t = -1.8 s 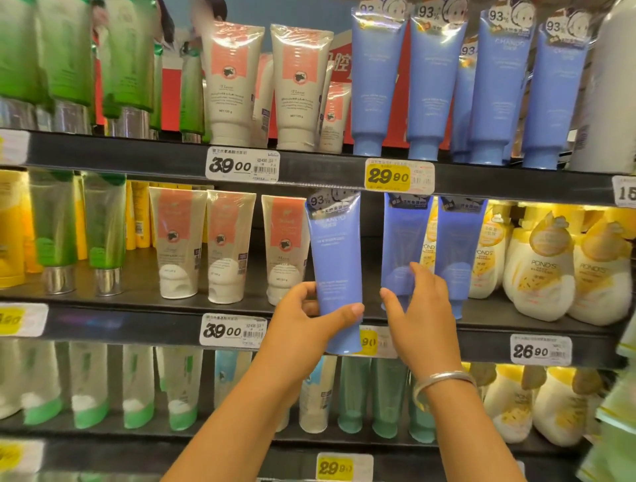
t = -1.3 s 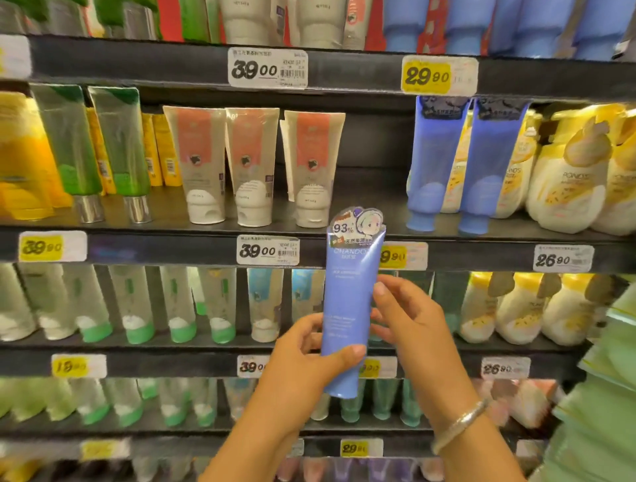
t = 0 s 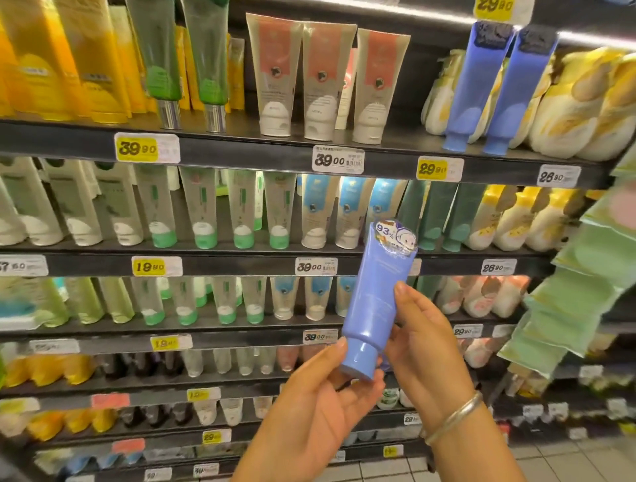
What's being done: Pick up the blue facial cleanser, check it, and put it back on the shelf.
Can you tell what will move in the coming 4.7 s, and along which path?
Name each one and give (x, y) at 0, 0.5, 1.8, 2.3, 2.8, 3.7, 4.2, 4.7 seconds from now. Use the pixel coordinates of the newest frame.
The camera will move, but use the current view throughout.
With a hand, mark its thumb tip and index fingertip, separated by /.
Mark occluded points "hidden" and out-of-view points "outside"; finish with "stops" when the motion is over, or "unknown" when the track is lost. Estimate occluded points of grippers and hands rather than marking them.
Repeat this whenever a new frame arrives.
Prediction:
blue facial cleanser tube: (378, 298) (377, 303) (368, 298) (369, 298) (358, 305) (353, 306) (368, 311) (360, 296)
left hand: (352, 354)/(373, 343) (358, 381)/(363, 346) (336, 378)/(359, 361) (339, 378)/(347, 351) (339, 370)/(339, 341) (323, 365)/(312, 325) (313, 367)/(318, 323) (327, 361)/(317, 311)
right hand: (391, 282)/(372, 278) (388, 292)/(374, 285) (382, 293)/(357, 268) (364, 301)/(356, 269) (359, 295)/(351, 265) (365, 297)/(348, 283) (368, 314)/(360, 296) (374, 302)/(358, 268)

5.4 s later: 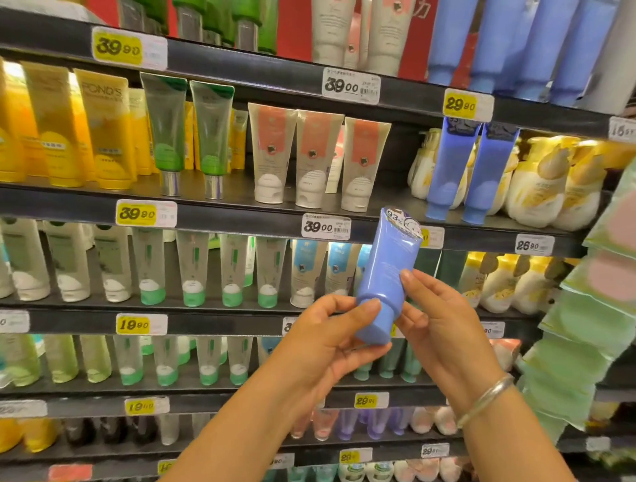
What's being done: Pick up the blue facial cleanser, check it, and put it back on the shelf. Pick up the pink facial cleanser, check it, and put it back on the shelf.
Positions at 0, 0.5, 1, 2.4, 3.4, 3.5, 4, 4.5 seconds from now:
blue facial cleanser tube: (389, 273) (415, 209) (414, 171) (411, 166) (413, 159) stops
pink and white cleanser tube: (363, 164) (363, 164) (363, 164) (365, 166) (350, 275) (345, 286) (339, 350) (376, 374)
left hand: (377, 312)/(367, 309) (417, 252)/(398, 240) (375, 196)/(365, 181) (380, 191)/(359, 171) (362, 299)/(354, 284) (357, 312)/(348, 293) (349, 386)/(338, 351) (368, 415)/(364, 384)
right hand: (400, 277)/(391, 268) (416, 217)/(409, 207) (403, 181)/(414, 163) (392, 191)/(422, 167) (365, 262)/(356, 256) (356, 274)/(348, 267) (345, 343)/(338, 335) (389, 372)/(377, 359)

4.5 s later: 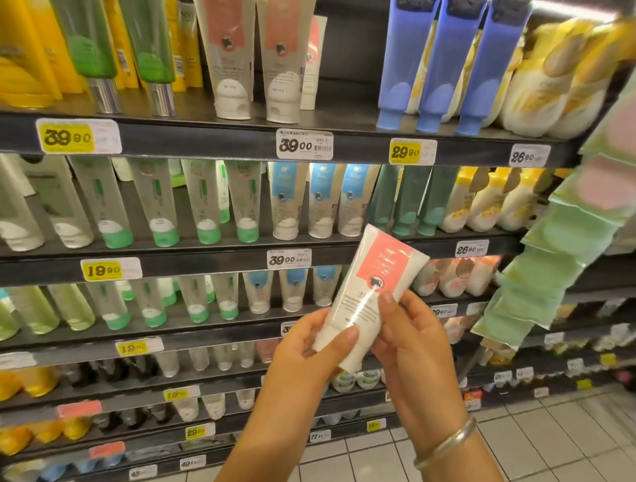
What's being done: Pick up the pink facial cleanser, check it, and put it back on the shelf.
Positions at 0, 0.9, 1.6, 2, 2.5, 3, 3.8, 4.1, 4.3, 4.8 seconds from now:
pink and white cleanser tube: (367, 298) (456, 191) (412, 215) (413, 220) (405, 241) (408, 245) (398, 246) (410, 247) (409, 249) (411, 266)
left hand: (360, 338)/(353, 308) (411, 236)/(419, 236) (374, 251)/(395, 257) (379, 257)/(401, 260) (383, 284)/(371, 264) (378, 284)/(391, 280) (378, 319)/(354, 279) (387, 298)/(390, 289) (380, 301)/(388, 294) (390, 309)/(386, 297)
right hand: (379, 295)/(367, 283) (474, 194)/(452, 177) (427, 213)/(408, 200) (430, 222)/(409, 208) (412, 236)/(378, 216) (422, 239)/(387, 219) (410, 251)/(384, 222) (423, 252)/(397, 219) (423, 257)/(396, 234) (424, 257)/(380, 246)

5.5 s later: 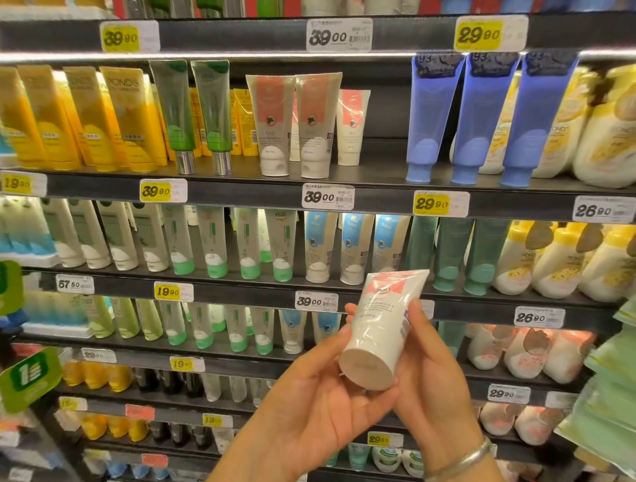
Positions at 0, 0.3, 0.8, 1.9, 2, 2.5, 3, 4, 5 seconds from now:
pink and white cleanser tube: (383, 327) (378, 307) (390, 315) (381, 304) (377, 306) (387, 288) (352, 219) (363, 131) (372, 131)
left hand: (370, 347)/(402, 342) (382, 335)/(376, 338) (370, 357)/(362, 310) (367, 368)/(351, 315) (378, 373)/(352, 320) (357, 330)/(360, 328) (333, 252)/(334, 261) (327, 155)/(305, 124) (333, 153)/(308, 131)
right hand: (409, 301)/(366, 291) (401, 302)/(369, 294) (393, 306)/(373, 295) (389, 318)/(381, 281) (389, 315)/(384, 276) (389, 314)/(395, 271) (355, 232)/(362, 217) (347, 155)/(371, 119) (350, 159)/(381, 127)

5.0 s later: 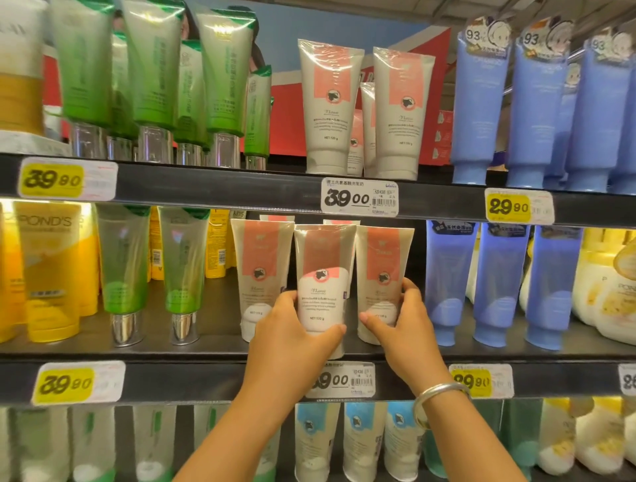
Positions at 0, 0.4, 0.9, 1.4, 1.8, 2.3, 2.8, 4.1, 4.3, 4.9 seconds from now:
pink and white cleanser tube: (324, 288) (338, 303) (383, 471) outside outside outside outside outside outside outside
left hand: (345, 322)/(311, 292) (361, 340)/(333, 305) outside/(356, 454) outside outside outside outside outside unknown
right hand: (358, 314)/(388, 274) (382, 307)/(400, 268) (384, 458)/(374, 422) outside outside outside outside outside outside outside

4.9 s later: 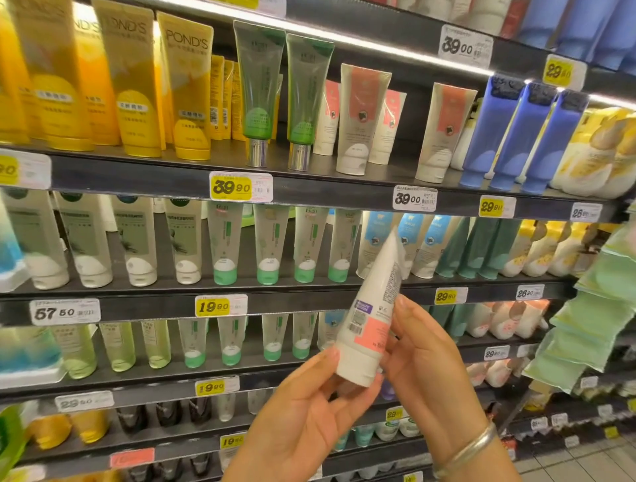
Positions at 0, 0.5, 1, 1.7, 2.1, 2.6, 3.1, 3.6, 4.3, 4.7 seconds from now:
pink and white cleanser tube: (373, 310) (373, 308) (370, 309) (376, 317) (354, 309) (356, 319) (366, 290) (384, 211) (409, 130) (403, 132)
left hand: (347, 360)/(371, 353) (338, 342)/(370, 352) (348, 359)/(362, 346) (346, 380)/(342, 326) (346, 368)/(334, 330) (337, 376)/(354, 344) (362, 355)/(365, 330) (374, 256)/(370, 236) (360, 154)/(353, 132) (370, 157)/(353, 129)
right hand: (392, 297)/(371, 290) (388, 297)/(354, 293) (382, 297)/(358, 300) (373, 325)/(365, 297) (377, 311)/(358, 281) (369, 313)/(355, 298) (379, 294)/(370, 281) (369, 238)/(388, 200) (396, 148)/(410, 124) (386, 153)/(416, 126)

